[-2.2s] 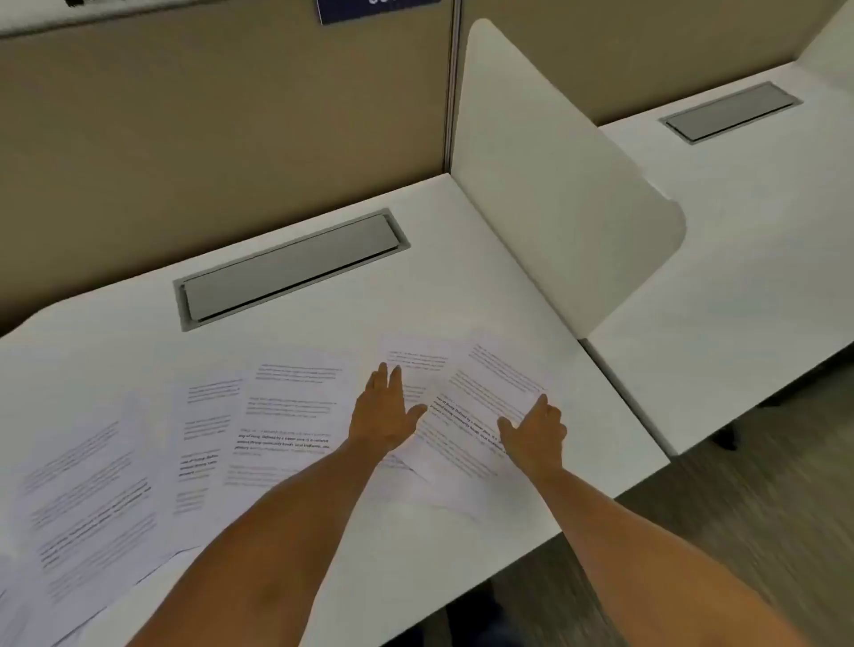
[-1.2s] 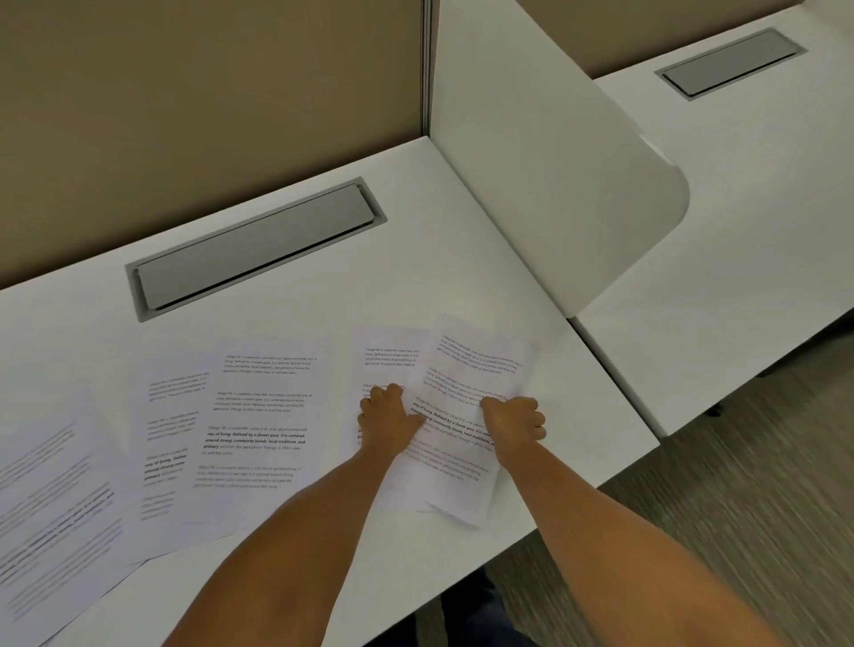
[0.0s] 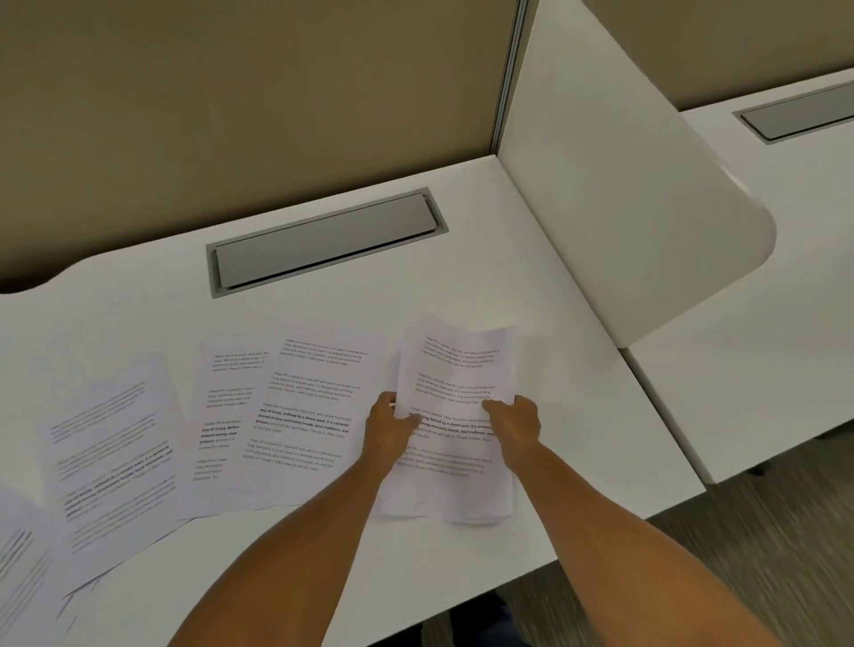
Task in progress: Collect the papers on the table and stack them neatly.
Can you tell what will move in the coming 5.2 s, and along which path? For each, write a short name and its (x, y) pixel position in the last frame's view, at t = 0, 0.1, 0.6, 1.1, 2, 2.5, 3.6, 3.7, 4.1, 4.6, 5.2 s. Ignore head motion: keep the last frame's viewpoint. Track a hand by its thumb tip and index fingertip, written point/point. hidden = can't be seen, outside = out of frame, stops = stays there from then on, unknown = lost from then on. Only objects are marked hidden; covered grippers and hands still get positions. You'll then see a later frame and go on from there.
printed paper sheet (top of stack): (451, 420) (450, 417) (436, 416) (445, 448) (457, 359) (454, 361) (320, 425) (317, 425) (305, 418) (266, 424) (251, 419)
printed paper sheet: (224, 423) (224, 423) (224, 423) (224, 423) (224, 423) (224, 423) (224, 423) (224, 423) (213, 421) (204, 427) hidden
left hand: (421, 415)/(402, 397) (413, 415)/(393, 384) (398, 401)/(392, 391) (418, 418)/(386, 396) (417, 375)/(413, 340) (412, 371)/(404, 356) (276, 405)/(261, 397) (275, 406)/(262, 396) (272, 409)/(262, 397) (229, 423)/(211, 415) (214, 419)/(185, 403)
right hand: (485, 408)/(488, 409) (484, 403)/(484, 402) (477, 402)/(473, 387) (491, 442)/(480, 420) (494, 362)/(501, 342) (501, 368)/(504, 359) (329, 430)/(360, 424) (324, 428)/(358, 423) (314, 423)/(350, 413) (283, 413)/(328, 391) (270, 416)/(316, 388)

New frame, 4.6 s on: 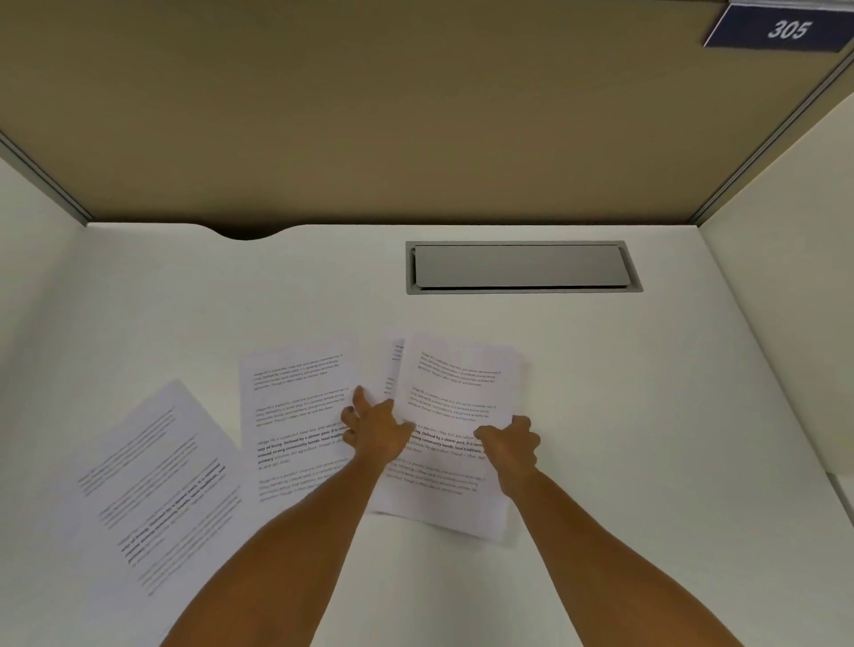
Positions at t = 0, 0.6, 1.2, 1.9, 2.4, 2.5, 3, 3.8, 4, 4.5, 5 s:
printed paper sheet (top of stack): (450, 435) (437, 426) (464, 392) (460, 387) (452, 393) (448, 405) (438, 419) (418, 399) (388, 392) (317, 420) (321, 428)
left hand: (416, 423)/(393, 408) (408, 415)/(378, 389) (418, 391)/(417, 369) (413, 408)/(403, 380) (414, 409)/(406, 389) (408, 409)/(405, 395) (405, 411)/(384, 401) (376, 419)/(372, 387) (348, 411)/(335, 378) (269, 423)/(260, 409) (277, 436)/(258, 421)
right hand: (477, 432)/(513, 421) (461, 430)/(500, 414) (492, 399)/(520, 387) (504, 401)/(508, 377) (493, 404)/(497, 385) (488, 414)/(494, 399) (465, 428)/(484, 417) (450, 398)/(454, 384) (425, 392)/(429, 373) (358, 407)/(361, 392) (349, 421)/(366, 414)

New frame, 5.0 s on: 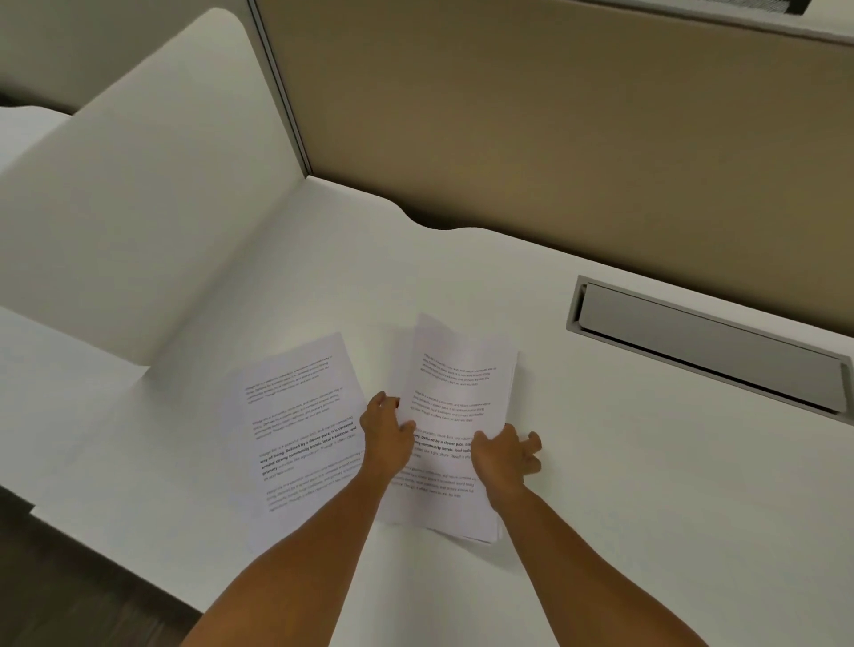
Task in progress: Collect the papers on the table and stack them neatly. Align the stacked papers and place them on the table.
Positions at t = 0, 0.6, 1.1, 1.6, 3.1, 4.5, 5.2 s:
printed paper sheet (top of stack): (450, 431) (445, 426) (439, 429) (422, 419) (303, 448) (342, 415) (585, 450)
left hand: (410, 421)/(396, 400) (411, 417)/(391, 398) (411, 408)/(384, 398) (380, 407)/(377, 397) (262, 471)/(260, 457) (303, 445)/(289, 419) (529, 445)/(520, 417)
right hand: (479, 437)/(493, 435) (474, 430)/(500, 415) (466, 436)/(471, 407) (459, 419)/(461, 386) (347, 445)/(348, 433) (390, 442)/(394, 407) (622, 480)/(633, 459)

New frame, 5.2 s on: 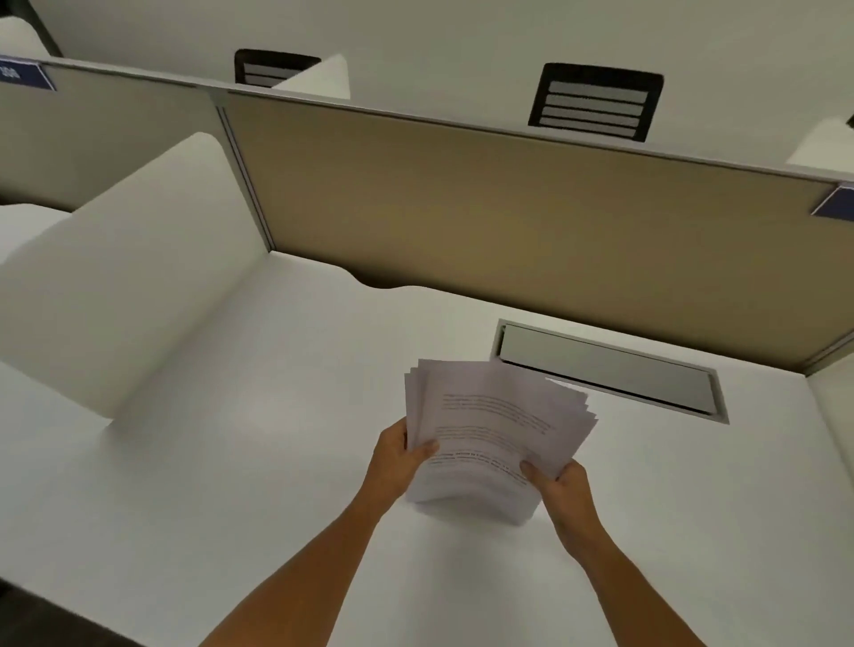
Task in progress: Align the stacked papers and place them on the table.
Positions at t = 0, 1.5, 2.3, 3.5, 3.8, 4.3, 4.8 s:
printed paper sheet (top of stack): (487, 440) (538, 447) (548, 444) (544, 456) (545, 471) (567, 472) (534, 485)
left hand: (442, 439)/(436, 419) (513, 433)/(497, 410) (522, 421)/(510, 404) (518, 458)/(518, 431) (502, 431)/(498, 414) (518, 417)/(524, 413) (464, 461)/(466, 448)
right hand: (518, 463)/(525, 444) (578, 447)/(575, 436) (600, 445)/(591, 433) (584, 467)/(575, 453) (589, 458)/(578, 458) (579, 444)/(572, 441) (619, 506)/(619, 483)

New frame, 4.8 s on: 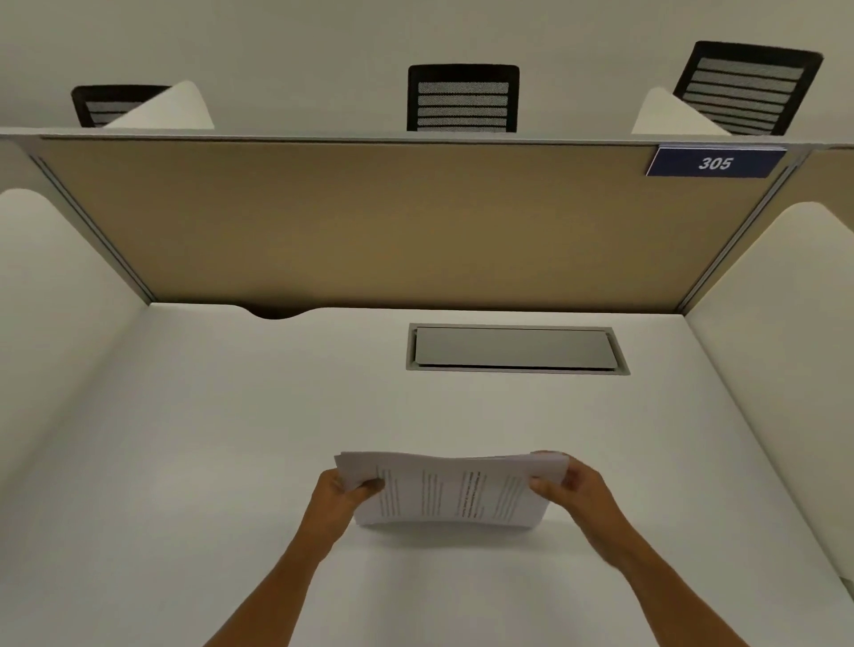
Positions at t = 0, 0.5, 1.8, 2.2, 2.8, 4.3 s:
printed paper sheet (top of stack): (451, 488) (455, 491) (459, 491) (455, 496) (459, 454) (439, 483)
left hand: (379, 484)/(380, 469) (393, 486)/(385, 468) (386, 503)/(385, 485) (383, 509)/(385, 489) (400, 437)/(405, 429) (412, 483)/(411, 454)
right hand: (530, 486)/(528, 463) (520, 494)/(518, 473) (527, 493)/(521, 483) (524, 505)/(516, 491) (550, 468)/(546, 464) (477, 472)/(473, 451)

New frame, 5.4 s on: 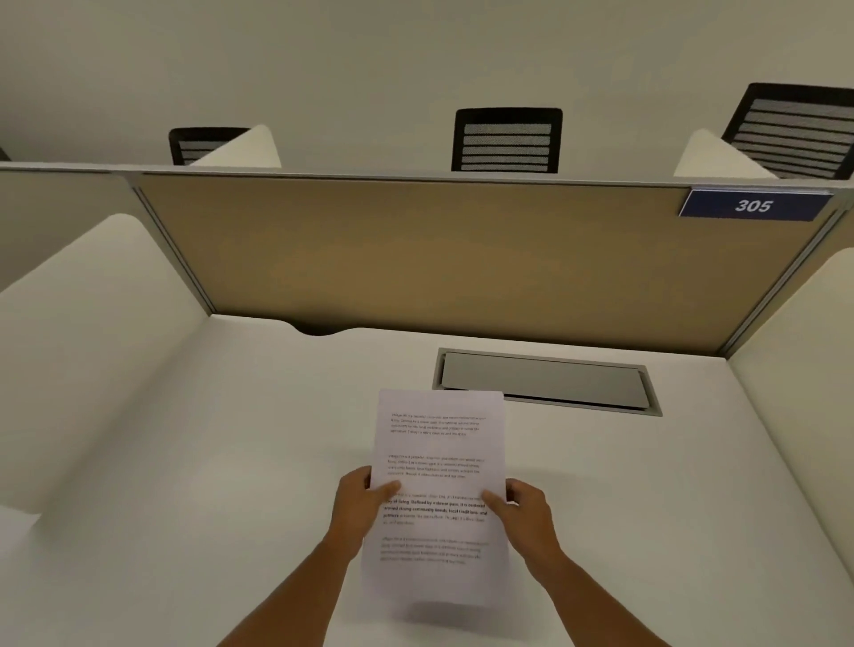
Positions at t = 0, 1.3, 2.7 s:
printed paper sheet (top of stack): (436, 491) (256, 396) (219, 382)
left hand: (400, 486)/(400, 477) (218, 378)/(217, 376) (186, 371)/(184, 369)
right hand: (484, 495)/(483, 491) (297, 391)/(293, 391) (248, 376)/(259, 381)

